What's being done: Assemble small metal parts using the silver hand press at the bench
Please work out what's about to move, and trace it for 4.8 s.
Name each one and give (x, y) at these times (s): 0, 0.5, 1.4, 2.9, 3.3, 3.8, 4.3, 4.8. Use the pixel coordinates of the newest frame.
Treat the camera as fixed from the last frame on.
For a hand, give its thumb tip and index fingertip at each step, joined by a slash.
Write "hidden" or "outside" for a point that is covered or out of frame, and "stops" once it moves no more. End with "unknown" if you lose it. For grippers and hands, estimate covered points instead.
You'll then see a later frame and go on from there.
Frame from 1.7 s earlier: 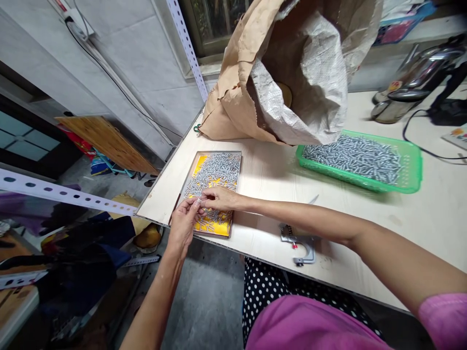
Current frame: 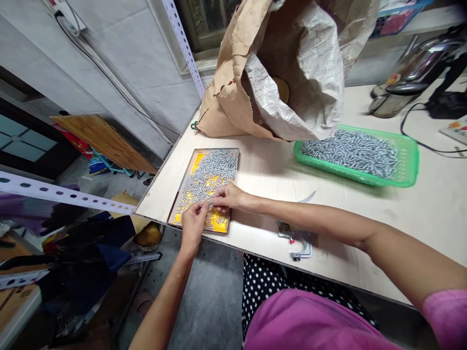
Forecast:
left hand: (209, 202)/(211, 206) (212, 204)/(210, 209) (207, 205)/(209, 205) (221, 206)/(216, 207) (222, 209)/(215, 212) (201, 209)/(201, 205) (195, 204)/(198, 205) (198, 203)/(194, 204)
right hand: (207, 203)/(215, 206) (211, 200)/(211, 206) (210, 206)/(214, 211) (209, 202)/(214, 205) (208, 206)/(213, 207) (219, 179)/(219, 184) (216, 193)/(218, 197) (210, 193)/(207, 196)

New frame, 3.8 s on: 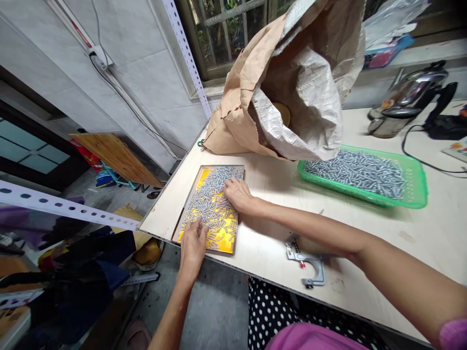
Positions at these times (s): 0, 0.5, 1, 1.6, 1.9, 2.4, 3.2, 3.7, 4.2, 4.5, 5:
silver hand press pliers: (308, 259) (308, 259) (308, 259) (308, 259) (308, 259) (305, 249) (296, 244) (295, 247) (295, 248) (299, 250) (301, 253)
small metal pin: hidden hidden (199, 220) (197, 221) (198, 230) (287, 271) (324, 275) (321, 274) (316, 266) (316, 271) (313, 270)
left hand: (206, 226)/(206, 222) (201, 220)/(203, 222) (204, 220)/(200, 221) (203, 222)/(196, 219) (204, 236)/(196, 227) (297, 278)/(284, 266) (323, 299)/(339, 297) (328, 288)/(327, 285) (333, 269)/(307, 274) (331, 274)/(307, 277) (324, 278)/(312, 279)
right hand: (225, 196)/(225, 201) (221, 210)/(224, 214) (216, 210)/(213, 213) (218, 226)/(217, 230) (253, 222)/(243, 220) (369, 270)/(352, 264) (312, 214)/(307, 214) (310, 208)/(311, 213) (318, 209)/(315, 217) (333, 210)/(327, 220) (338, 213)/(333, 225)

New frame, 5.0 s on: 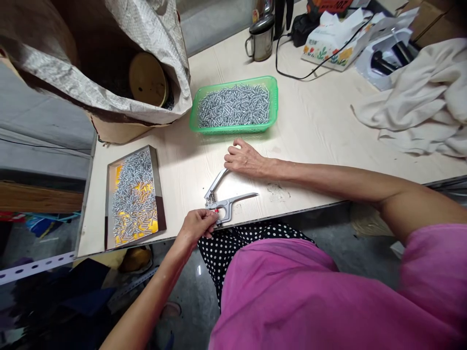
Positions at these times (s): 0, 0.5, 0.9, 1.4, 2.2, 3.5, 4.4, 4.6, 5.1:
silver hand press pliers: (221, 202) (221, 203) (223, 204) (224, 205) (227, 205) (212, 197) (209, 202) stops
left hand: (224, 215)/(217, 220) (226, 214)/(217, 219) (227, 216)/(217, 221) (225, 218)/(217, 220) (227, 218)/(218, 221) (247, 209)/(245, 192) (148, 220)/(154, 218) (140, 224)/(144, 224) (154, 219)/(156, 225)
right hand: (228, 160)/(231, 170) (229, 160)/(232, 170) (235, 160)/(235, 169) (240, 172)/(241, 176) (249, 206)/(246, 183) (227, 169)/(229, 169) (179, 137)/(182, 137) (204, 95)/(208, 80) (223, 175)/(221, 174)

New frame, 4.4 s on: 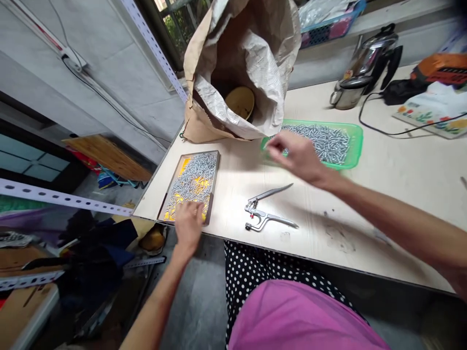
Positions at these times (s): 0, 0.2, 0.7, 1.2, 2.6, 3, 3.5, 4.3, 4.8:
silver hand press pliers: (260, 214) (260, 214) (261, 214) (262, 213) (264, 219) (264, 220) (268, 218) (277, 210) (262, 212)
small metal pin: hidden hidden hidden (238, 214) (254, 226) (255, 229) hidden hidden hidden
left hand: (204, 207)/(207, 208) (192, 208)/(193, 210) (203, 209)/(201, 215) (233, 213)/(233, 215) (258, 226)/(252, 229) (260, 229)/(250, 235) (266, 224)/(262, 216) (283, 217)/(284, 204) (299, 240)/(299, 220)
right hand: (267, 150)/(265, 151) (300, 125)/(304, 114) (283, 195)/(279, 194) (277, 218)/(277, 220) (277, 222)/(276, 219) (284, 230)/(270, 194) (283, 224)/(271, 197) (286, 215)/(288, 203) (271, 190)/(269, 189)

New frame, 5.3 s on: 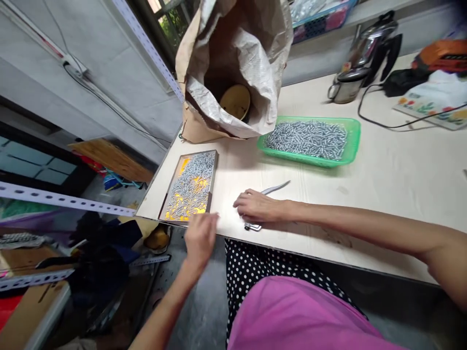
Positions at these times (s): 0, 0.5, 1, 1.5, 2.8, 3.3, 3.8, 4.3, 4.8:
silver hand press pliers: (255, 223) (258, 214) (260, 213) (254, 215) (267, 206) (267, 206) (267, 206) (267, 206) (263, 211)
small metal pin: hidden hidden (238, 215) (246, 216) (240, 164) hidden hidden hidden (247, 218)
left hand: (218, 220)/(220, 219) (195, 213)/(194, 216) (241, 214)/(237, 214) (250, 215)/(244, 216) (250, 158)/(245, 163) (248, 161)/(250, 162) (249, 160)/(250, 161) (248, 159)/(247, 162) (251, 217)/(246, 219)
right hand: (241, 213)/(244, 214) (286, 149)/(287, 147) (278, 212)/(276, 217) (276, 214)/(274, 217) (297, 122)/(292, 127) unknown

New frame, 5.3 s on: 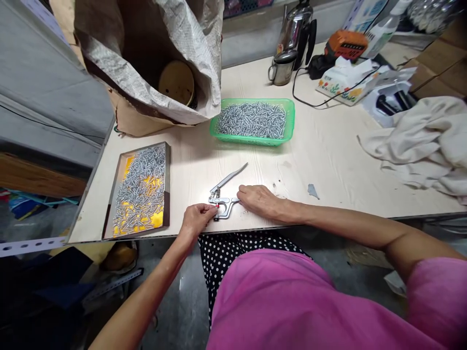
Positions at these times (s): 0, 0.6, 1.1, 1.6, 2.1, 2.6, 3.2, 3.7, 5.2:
silver hand press pliers: (226, 200) (222, 202) (223, 202) (223, 202) (234, 193) (233, 194) (220, 199) (216, 193) (261, 192)
left hand: (221, 208)/(216, 213) (225, 211)/(215, 218) (225, 212)/(216, 220) (218, 209)/(214, 211) (235, 202)/(236, 181) (237, 194)/(235, 189) (210, 203)/(205, 212) (210, 199)/(203, 207) (248, 132)/(251, 141)
right hand: (244, 198)/(243, 204) (243, 199)/(241, 203) (241, 206)/(226, 178) (241, 203)/(229, 184) (243, 204)/(241, 184) (239, 194)/(242, 191) (234, 200)/(234, 197) (232, 193)/(233, 192) (405, 120)/(427, 103)

